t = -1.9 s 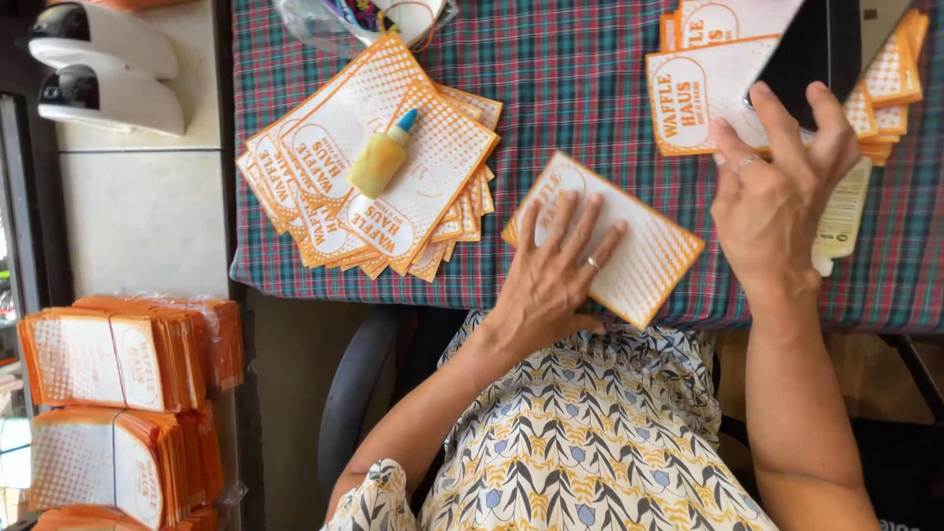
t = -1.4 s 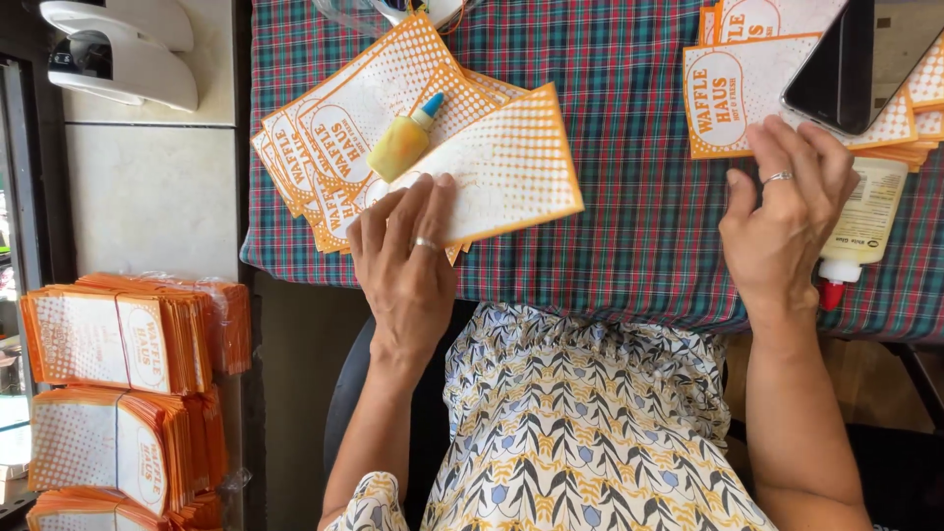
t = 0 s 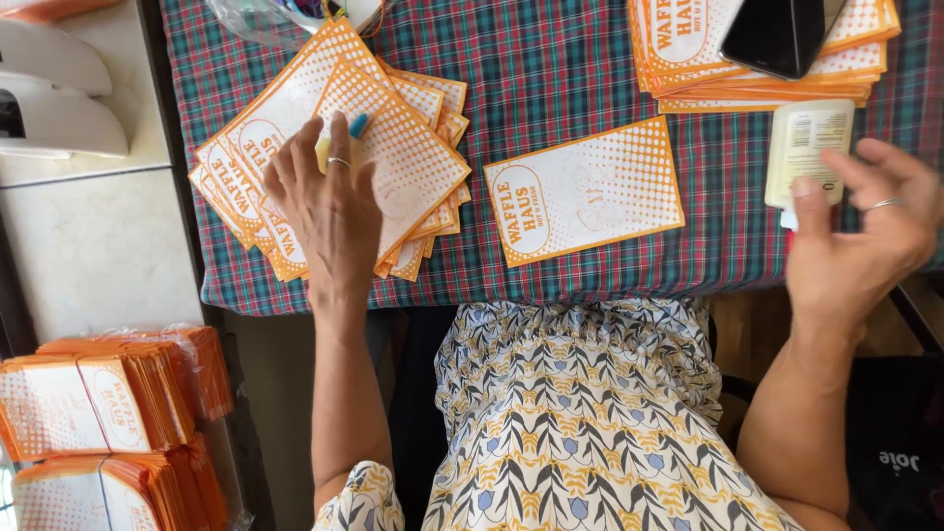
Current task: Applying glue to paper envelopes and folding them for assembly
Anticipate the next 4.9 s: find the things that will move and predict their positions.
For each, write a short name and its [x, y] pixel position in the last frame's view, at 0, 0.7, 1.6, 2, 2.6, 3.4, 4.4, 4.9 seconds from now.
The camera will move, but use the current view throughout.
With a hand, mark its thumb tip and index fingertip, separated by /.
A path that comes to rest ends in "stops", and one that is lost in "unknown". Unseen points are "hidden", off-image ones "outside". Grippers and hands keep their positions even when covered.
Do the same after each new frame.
large white glue bottle with red tip: [808, 156] [898, 168] [863, 157] [799, 167] [770, 128] [739, 224] [856, 178] [849, 175]
small yellow glue bottle with blue cap: [333, 142] [323, 168] stops
left hand: [370, 161]/[338, 117] [595, 226]/[595, 226] [600, 250]/[646, 218] [633, 210]/[621, 152] [639, 228]/[620, 144] [633, 215]/[618, 160] [634, 311]/[637, 302] [539, 270]/[549, 252]
right hand: [801, 176]/[831, 153] [868, 177]/[924, 132] [846, 155]/[892, 123] [780, 181]/[837, 164] [744, 132]/[810, 113] [720, 235]/[774, 216] [890, 158]/[910, 130] [673, 233]/[672, 236]

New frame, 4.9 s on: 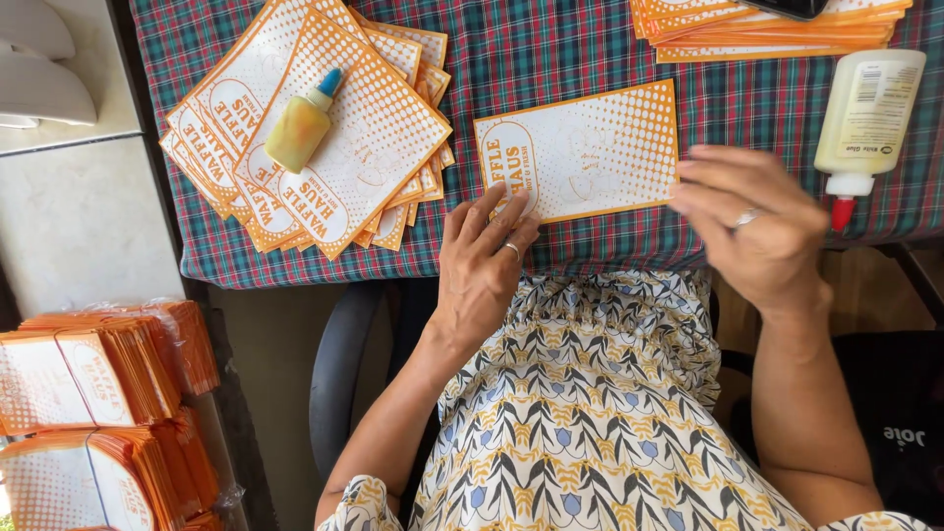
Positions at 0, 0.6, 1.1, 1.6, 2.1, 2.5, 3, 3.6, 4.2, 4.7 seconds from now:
black smartphone: [785, 7] [785, 7] [785, 7] [785, 7] outside outside outside stops
orange and white Waffle Haus envelope: [578, 153] [577, 152] [576, 157] [574, 158] [578, 171] [538, 212] [366, 131] [360, 138] stops
orange and white Waffle Haus envelope: [708, 6] [708, 6] [708, 6] [708, 6] [708, 6] outside [654, 100] [571, 146] [576, 146] [580, 142]
left hand: [528, 234]/[540, 215] [525, 225]/[537, 210] [613, 158]/[618, 106] [470, 172]/[472, 117] [611, 272]/[598, 168] [495, 222]/[519, 186] [434, 152]/[368, 123] [592, 208]/[584, 180] [578, 192]/[571, 190] [566, 190]/[574, 175]
right hand: [671, 190]/[671, 192] [651, 203]/[644, 136] [660, 203]/[656, 92] [661, 200]/[655, 91] [719, 57]/outside [716, 37]/[702, 33] [592, 174]/[579, 173] [748, 143]/[741, 122] [740, 156]/[694, 156] [731, 147]/[681, 156]

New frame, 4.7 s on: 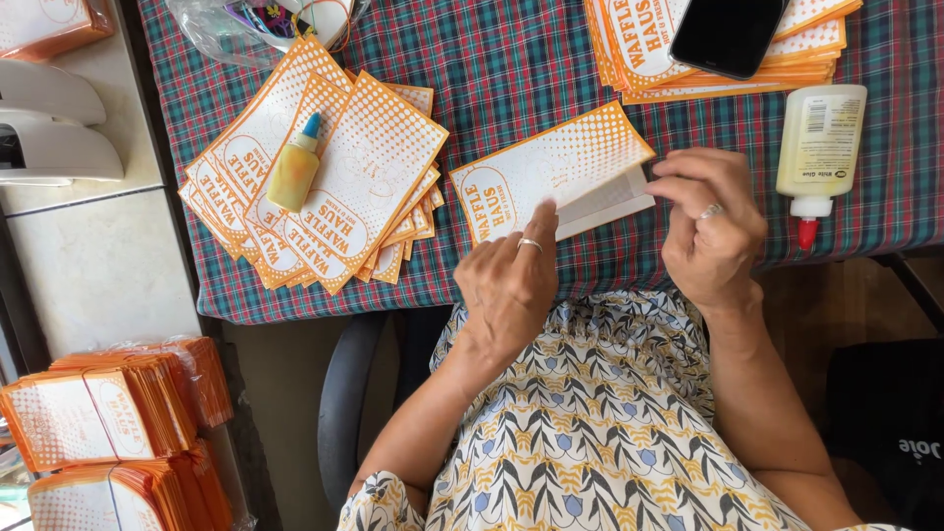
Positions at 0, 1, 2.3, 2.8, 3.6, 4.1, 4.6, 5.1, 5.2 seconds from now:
large white glue bottle with red tip: [820, 150] [734, 138] [732, 195] [577, 256] [820, 142] stops
left hand: [542, 223]/[549, 209] [615, 200]/[581, 136] [600, 204]/[575, 138] [571, 174]/[592, 168] [612, 300]/[610, 289] [528, 259]/[534, 250] stops
right hand: [689, 179]/[645, 189] [709, 153]/[746, 133] [710, 208]/[745, 190] [564, 273]/[580, 252] [842, 129]/[875, 159] [634, 218]/[630, 214] [636, 208]/[630, 212] [661, 211]/[638, 185] [671, 201]/[644, 185]

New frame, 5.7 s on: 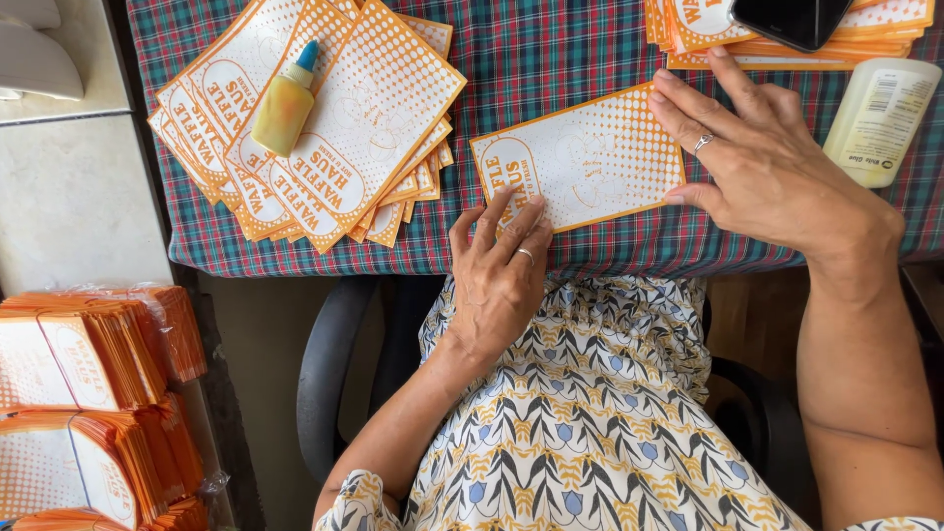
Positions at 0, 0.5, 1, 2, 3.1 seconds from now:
small yellow glue bottle with blue cap: [285, 109] [285, 109] [285, 109] [285, 109] [149, 139]
orange and white Waffle Haus envelope: [580, 158] [580, 162] [575, 164] [584, 181] [311, 74]
left hand: [545, 234]/[551, 226] [637, 150]/[631, 121] [493, 164]/[468, 129] [538, 233]/[461, 146] [169, 156]/[123, 136]
right hand: [681, 203]/[656, 98] [673, 201]/[655, 96] [674, 202]/[656, 97] [691, 198]/[668, 107] [370, 125]/[330, 97]

